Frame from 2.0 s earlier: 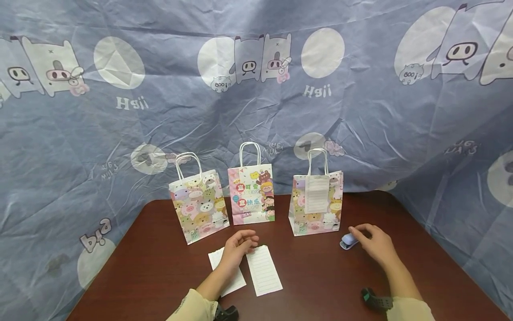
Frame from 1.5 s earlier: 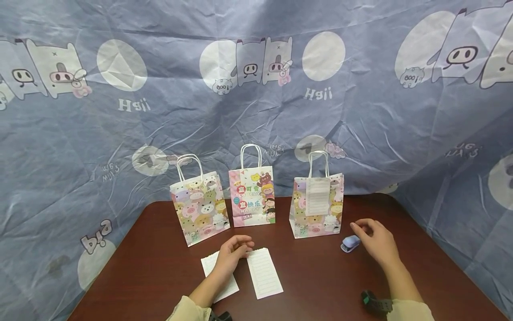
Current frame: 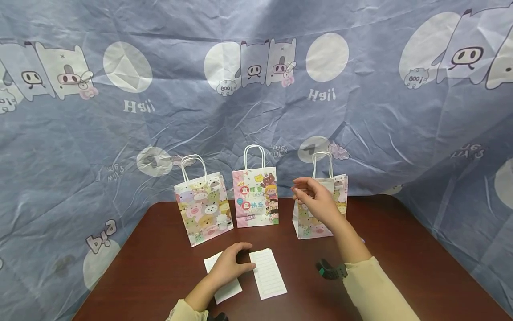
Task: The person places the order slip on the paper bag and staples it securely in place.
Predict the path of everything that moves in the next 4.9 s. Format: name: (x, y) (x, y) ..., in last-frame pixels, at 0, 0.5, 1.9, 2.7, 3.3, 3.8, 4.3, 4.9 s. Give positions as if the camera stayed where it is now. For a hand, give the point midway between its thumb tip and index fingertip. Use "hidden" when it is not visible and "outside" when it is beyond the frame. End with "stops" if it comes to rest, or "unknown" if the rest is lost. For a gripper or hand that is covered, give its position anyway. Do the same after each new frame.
right hand: (299, 186) (287, 179) (275, 171) (274, 169) (277, 169) (276, 171) (277, 175) (279, 179)

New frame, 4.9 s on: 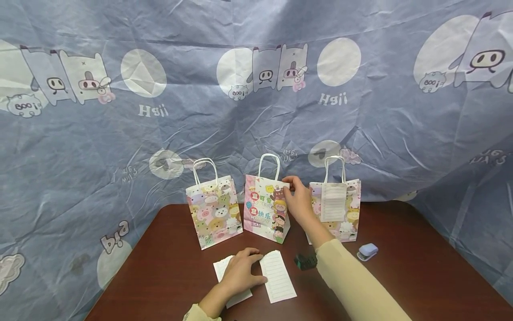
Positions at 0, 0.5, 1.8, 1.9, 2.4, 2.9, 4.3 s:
pink paper bag with cartoon children and Chinese lettering: (266, 209) (267, 211) (274, 219) (276, 220) (281, 225) (283, 229) (288, 233)
white lined order slip: (277, 276) (276, 276) (273, 284) (274, 281) (280, 259) (281, 241) (293, 220)
left hand: (271, 269) (271, 268) (271, 263) (271, 261) (272, 247) (273, 229) (285, 210)
right hand: (289, 183) (292, 188) (301, 195) (302, 195) (307, 196) stops

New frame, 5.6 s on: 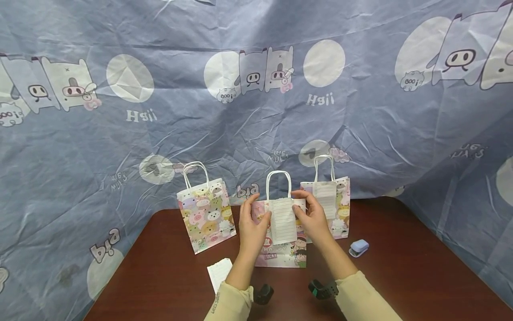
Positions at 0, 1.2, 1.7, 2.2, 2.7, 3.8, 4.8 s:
right hand: (298, 200) (297, 203) (296, 203) (296, 203) (296, 203) (326, 209) (363, 231)

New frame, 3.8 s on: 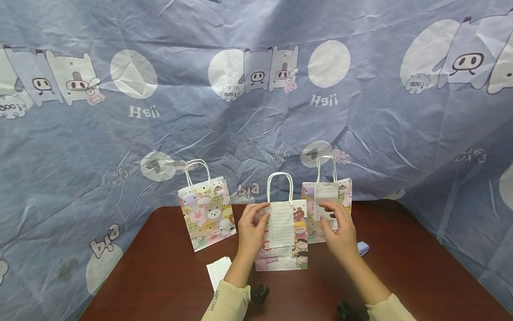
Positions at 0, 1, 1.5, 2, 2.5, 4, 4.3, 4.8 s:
small light blue stapler: (362, 249) (362, 249) (362, 249) (357, 249) (358, 249) (360, 247) (358, 243) (352, 239)
right hand: (328, 210) (364, 233) (371, 236) (371, 241) (367, 244) (366, 243) (364, 239) (357, 235)

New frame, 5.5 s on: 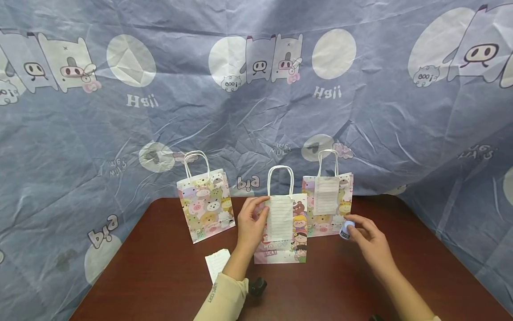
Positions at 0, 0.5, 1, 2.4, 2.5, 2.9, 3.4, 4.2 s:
small light blue stapler: (347, 229) (346, 221) (339, 214) (319, 202) (318, 202) (310, 198) (302, 193) (285, 192)
right hand: (353, 223) (350, 217) (345, 213) (325, 204) (322, 204) (312, 200) (305, 194) (287, 194)

